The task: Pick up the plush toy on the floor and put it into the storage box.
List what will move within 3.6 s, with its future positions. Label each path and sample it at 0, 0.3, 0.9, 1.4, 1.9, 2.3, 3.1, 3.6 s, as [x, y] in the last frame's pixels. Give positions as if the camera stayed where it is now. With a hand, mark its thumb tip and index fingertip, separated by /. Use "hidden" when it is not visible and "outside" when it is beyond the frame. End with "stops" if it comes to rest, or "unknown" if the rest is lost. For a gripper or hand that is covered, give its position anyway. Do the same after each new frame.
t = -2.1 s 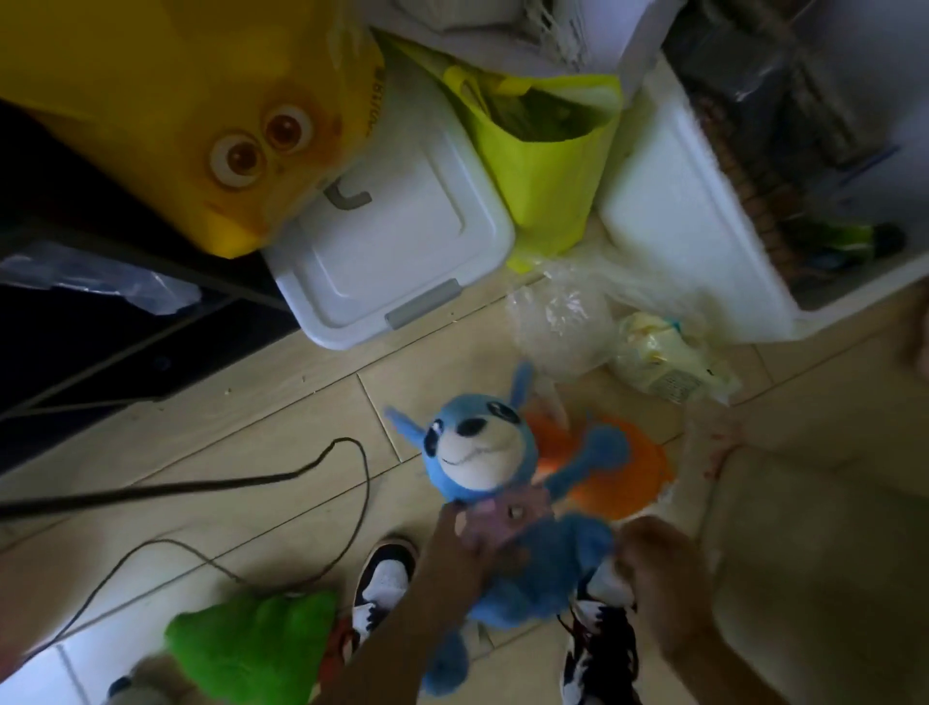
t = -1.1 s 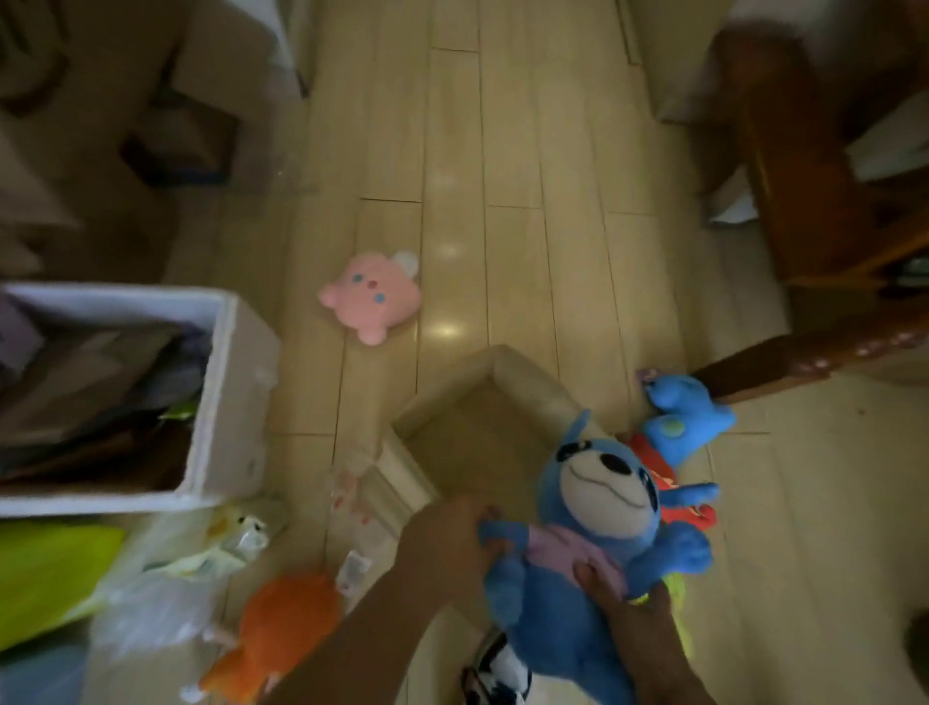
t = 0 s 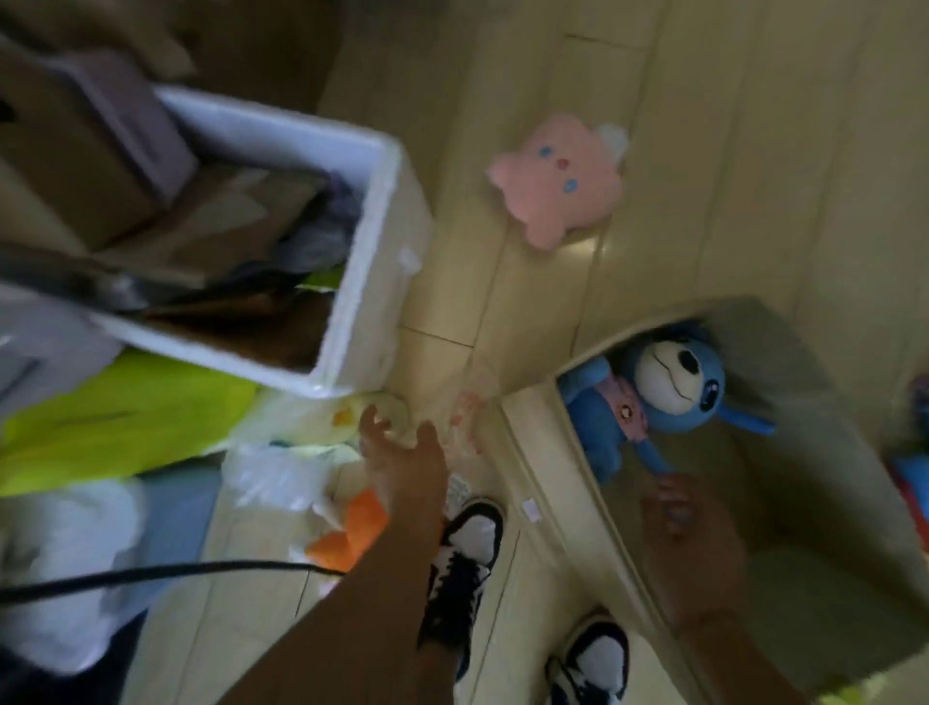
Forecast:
blue dog plush with pink shirt: [639, 403] [639, 403] [639, 403] [639, 403] [639, 403] [639, 403] [604, 379] outside
orange-haired plush doll: [353, 531] [353, 531] [378, 577] [595, 552] [869, 582] [736, 501] [704, 465] outside
left hand: [427, 421]/[382, 406] [345, 575]/[345, 559] [399, 628]/[357, 540] [577, 541]/[590, 495] [863, 624]/[856, 502] [685, 519]/[713, 468] [624, 471]/[647, 437] outside
right hand: [644, 503]/[649, 483] [386, 577]/[400, 524] [385, 523]/[405, 523] [652, 551]/[649, 448] [790, 581]/[828, 571] [712, 505]/[752, 514] [619, 465]/[689, 415] outside

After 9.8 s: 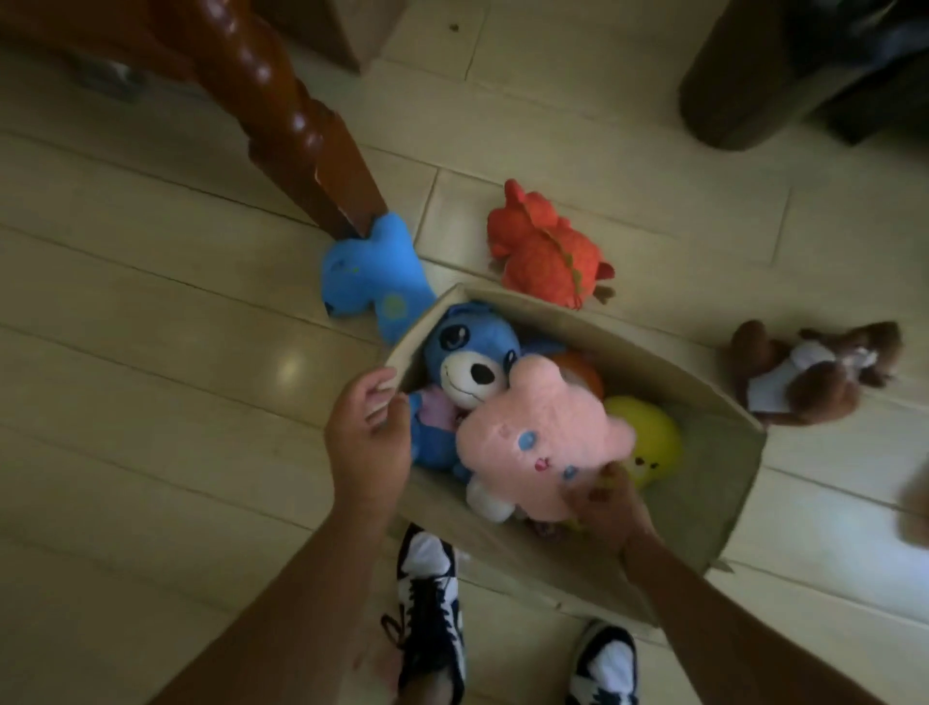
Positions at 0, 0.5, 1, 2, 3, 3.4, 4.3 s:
bright pink star-shaped plush: outside outside outside outside hidden outside [631, 492]
blue fabric storage box with flap lid: [559, 451] [513, 450] stops
left hand: [397, 397]/[392, 376] [663, 476]/[638, 456] outside outside unknown
right hand: [561, 493]/[593, 471] [784, 607]/[780, 552] outside outside unknown

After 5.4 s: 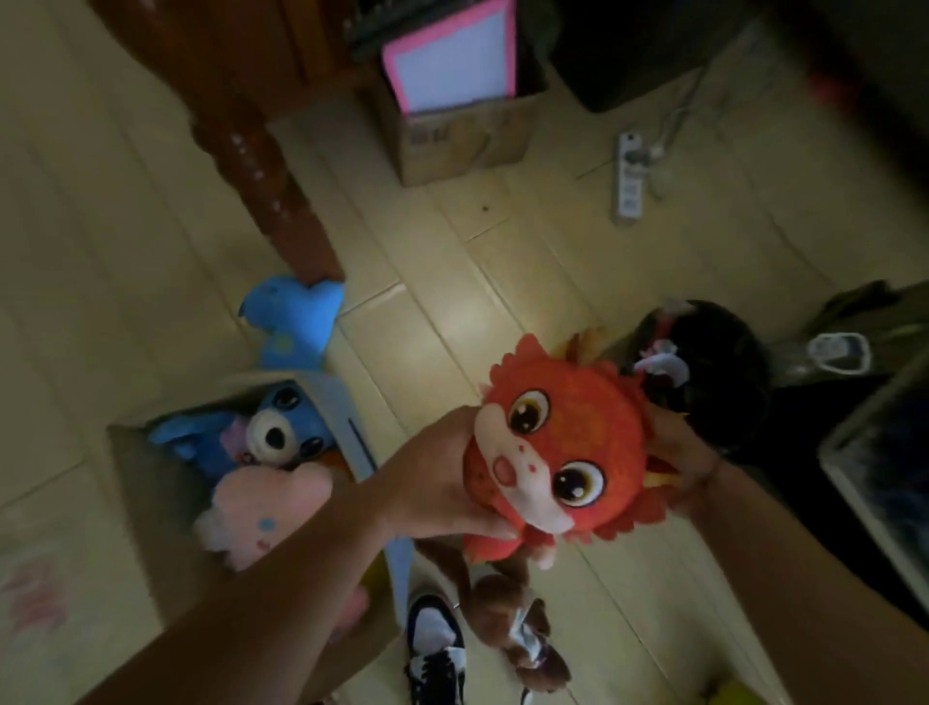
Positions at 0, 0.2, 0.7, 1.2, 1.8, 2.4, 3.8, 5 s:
red dragon plush: [552, 451] [456, 442] [231, 442] [247, 431] [233, 436] stops
brown kangaroo plush: [508, 618] [508, 618] [508, 618] [508, 618] [508, 618] [521, 624] [287, 529] [317, 526]
left hand: [526, 540]/[529, 426] [453, 514]/[437, 447] [187, 483]/[174, 435] [240, 462]/[210, 403] [386, 632]/[423, 600] [510, 674]/[552, 612] [234, 625]/[231, 579] [287, 574]/[262, 517]
right hand: [611, 458]/[601, 452] [581, 410]/[514, 431] [228, 469]/[279, 442] [222, 460]/[230, 410] [483, 532]/[497, 510] outside [224, 585]/[301, 520] [366, 561]/[360, 543]

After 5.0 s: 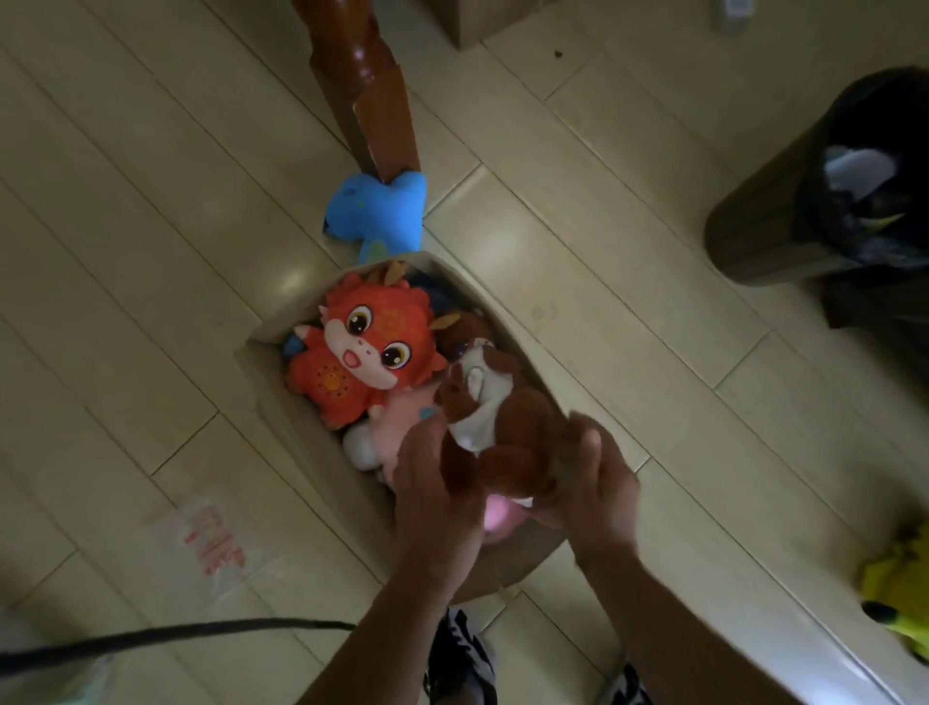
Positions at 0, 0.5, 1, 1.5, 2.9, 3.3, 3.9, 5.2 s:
brown kangaroo plush: [496, 414] [464, 394] [514, 398] [480, 426] [480, 426] [480, 426] [492, 384] [454, 544]
yellow Pikachu plush: [900, 589] [900, 589] [900, 589] [900, 589] hidden hidden [373, 484] [284, 523]
blue fabric storage box with flap lid: [414, 429] [414, 429] [414, 429] [414, 429] [414, 429] [414, 429] [414, 429] [442, 427]
left hand: [502, 456]/[454, 403] [511, 460]/[504, 397] [587, 464]/[571, 417] [849, 589]/[796, 510] unknown
right hand: [585, 429]/[562, 416] [523, 489]/[522, 473] [609, 546]/[610, 525] outside unknown

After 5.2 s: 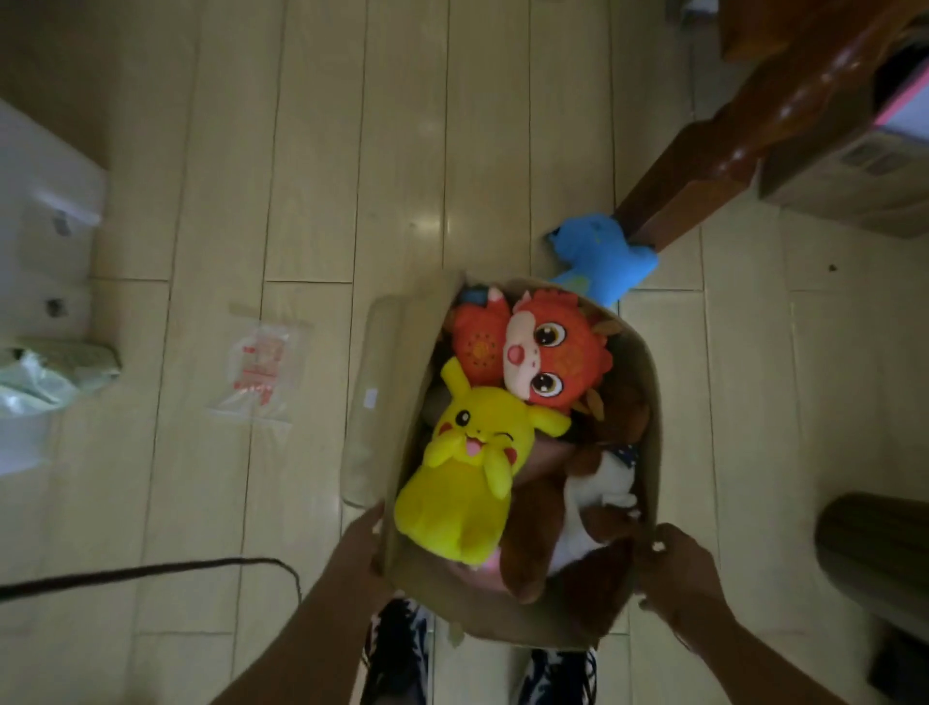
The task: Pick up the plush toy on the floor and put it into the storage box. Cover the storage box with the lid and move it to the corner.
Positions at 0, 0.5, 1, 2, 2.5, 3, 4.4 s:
blue fabric storage box with flap lid: [515, 458] [488, 459] [497, 467] [503, 459] [509, 470] [508, 447] [487, 465]
left hand: [393, 508]/[410, 512] [342, 329]/[330, 313] [265, 451]/[290, 435] [430, 641]/[424, 648] [444, 658]/[440, 631] [440, 618]/[363, 580] [349, 520]/[353, 511]
right hand: [631, 548]/[635, 553] [588, 512]/[575, 517] [804, 186]/[659, 260] [661, 545]/[674, 532] [654, 582]/[658, 553] [729, 453]/[735, 420] [601, 431]/[617, 375]

